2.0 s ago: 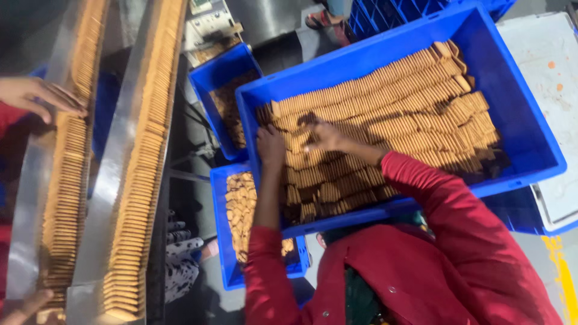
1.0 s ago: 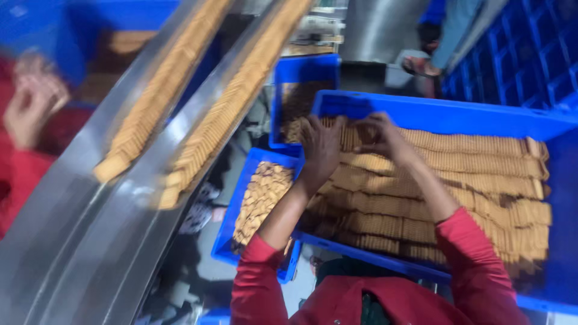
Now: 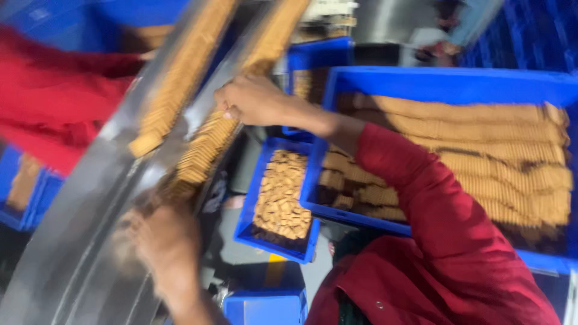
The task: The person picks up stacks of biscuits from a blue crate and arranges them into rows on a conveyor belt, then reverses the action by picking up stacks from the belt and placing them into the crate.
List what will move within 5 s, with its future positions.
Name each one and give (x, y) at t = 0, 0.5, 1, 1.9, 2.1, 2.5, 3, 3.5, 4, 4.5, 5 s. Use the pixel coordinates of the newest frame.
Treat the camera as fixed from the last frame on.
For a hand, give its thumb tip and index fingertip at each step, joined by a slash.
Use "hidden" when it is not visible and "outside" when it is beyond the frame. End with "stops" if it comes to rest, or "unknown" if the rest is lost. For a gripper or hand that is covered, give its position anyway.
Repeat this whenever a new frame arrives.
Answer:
long stack of biscuits: hidden (457, 159) (451, 163) (453, 163) (454, 160) (455, 159) (450, 161) (436, 133) (134, 229) (169, 196) (180, 177)
left hand: (175, 191)/(152, 189) (389, 146)/(388, 123) (405, 163)/(397, 146) (415, 169)/(414, 149) (407, 169)/(418, 149) (411, 171)/(420, 145) (418, 170)/(421, 145) (400, 147)/(396, 124) (124, 291)/(76, 270) (152, 266)/(109, 259) (191, 217)/(168, 205)
right hand: (225, 117)/(229, 110) outside (496, 182)/(515, 151) (492, 178)/(500, 152) (492, 184)/(492, 158) (484, 180)/(493, 152) (476, 181)/(482, 152) (466, 150)/(469, 116) (175, 204)/(138, 184) (180, 150)/(183, 149) (315, 75)/(301, 61)

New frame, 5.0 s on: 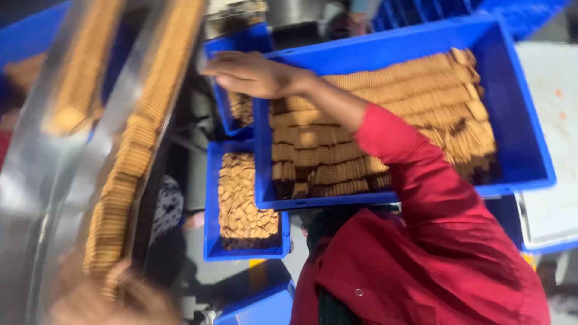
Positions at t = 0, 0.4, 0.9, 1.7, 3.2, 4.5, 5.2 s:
short stack of biscuits: hidden (316, 143) (311, 144) (57, 286) (106, 269) hidden hidden
left hand: (130, 264)/(99, 261) (309, 150)/(303, 130) (309, 161)/(298, 139) (85, 322)/(19, 324) outside/(70, 314) unknown
right hand: (228, 84)/(212, 73) (332, 145)/(327, 129) (319, 154)/(313, 128) (107, 265)/(41, 251) (98, 217)/(64, 231) (326, 21)/(321, 16) (434, 147)/(435, 140)

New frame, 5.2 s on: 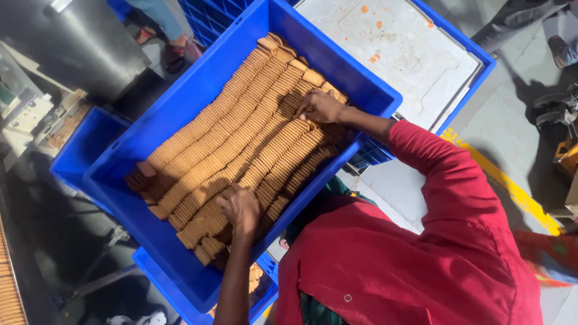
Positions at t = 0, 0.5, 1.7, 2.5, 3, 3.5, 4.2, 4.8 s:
long stack of biscuits: (275, 152) (272, 149) (272, 151) (277, 151) outside outside outside outside
left hand: (252, 188)/(235, 188) (251, 184)/(239, 184) (261, 186)/(244, 172) (261, 178)/(255, 158) outside outside outside outside
right hand: (301, 119)/(300, 112) (312, 127)/(303, 109) (301, 140)/(288, 122) (302, 141)/(283, 122) (100, 233)/(38, 229) outside outside outside

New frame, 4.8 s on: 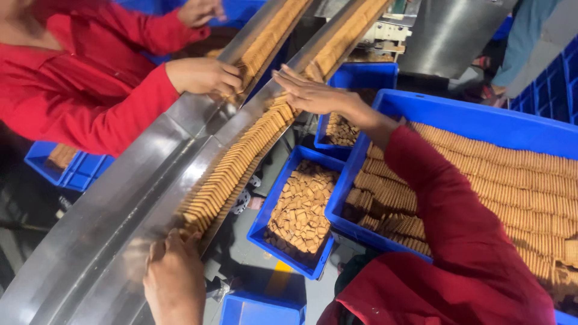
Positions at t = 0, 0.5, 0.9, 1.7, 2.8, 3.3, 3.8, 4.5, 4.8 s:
long stack of biscuits: (226, 176) (236, 170) hidden hidden hidden hidden hidden hidden hidden
short stack of biscuits: hidden hidden (383, 193) (381, 190) (192, 201) (278, 146) hidden hidden hidden
long stack of biscuits: hidden hidden hidden hidden hidden hidden (488, 242) (460, 238) (459, 233)
left hand: (193, 238)/(174, 232) (326, 193)/(324, 175) (372, 190)/(366, 174) (370, 188)/(376, 174) (163, 227)/(154, 224) (281, 174)/(255, 141) (444, 224)/(443, 204) (444, 238)/(438, 230) (440, 247)/(441, 226)
right hand: (286, 102)/(275, 83) (382, 131)/(381, 110) (384, 212)/(396, 185) (381, 202)/(385, 182) (203, 163)/(205, 166) (326, 126)/(300, 82) outside (483, 255)/(497, 233) (475, 253)/(488, 228)

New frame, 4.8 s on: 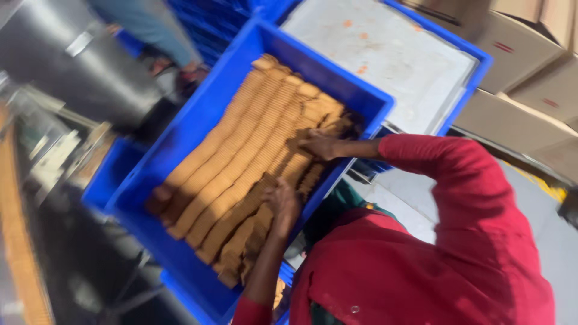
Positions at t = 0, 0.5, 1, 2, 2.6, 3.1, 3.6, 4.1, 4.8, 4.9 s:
long stack of biscuits: (296, 167) (223, 167) outside outside outside hidden hidden hidden hidden hidden
short stack of biscuits: hidden hidden hidden hidden hidden hidden (261, 211) (230, 203) outside outside
left hand: (299, 193)/(283, 183) (214, 204)/(202, 196) outside outside outside (156, 239)/(135, 243) (248, 222)/(250, 221) (232, 215)/(214, 213) outside outside
right hand: (315, 163)/(299, 144) (250, 159)/(222, 136) outside outside outside (224, 188)/(199, 179) (258, 200)/(254, 195) (234, 215)/(224, 202) outside outside

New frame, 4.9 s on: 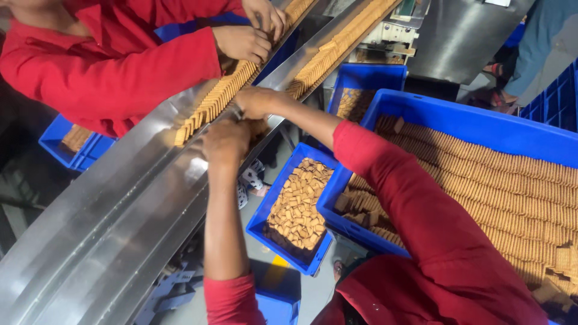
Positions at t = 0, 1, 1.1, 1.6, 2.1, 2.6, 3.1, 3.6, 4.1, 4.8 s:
short stack of biscuits: (253, 126) (283, 113) (284, 110) (301, 100) hidden hidden hidden hidden hidden hidden
left hand: (244, 122)/(232, 129) (275, 116)/(271, 110) (276, 114)/(272, 111) (293, 95)/(289, 94) (307, 73)/(294, 67) (430, 129)/(437, 109) (455, 171)/(454, 152) (455, 166)/(445, 152) (449, 171)/(440, 151) (449, 170)/(444, 157)
right hand: (248, 111)/(249, 108) (291, 127)/(286, 115) (296, 133)/(293, 122) (310, 120)/(308, 111) (331, 177)/(332, 172) (476, 236)/(476, 218) (529, 176)/(542, 169) (518, 170)/(547, 165) (504, 179)/(524, 172) (511, 193)/(522, 178)

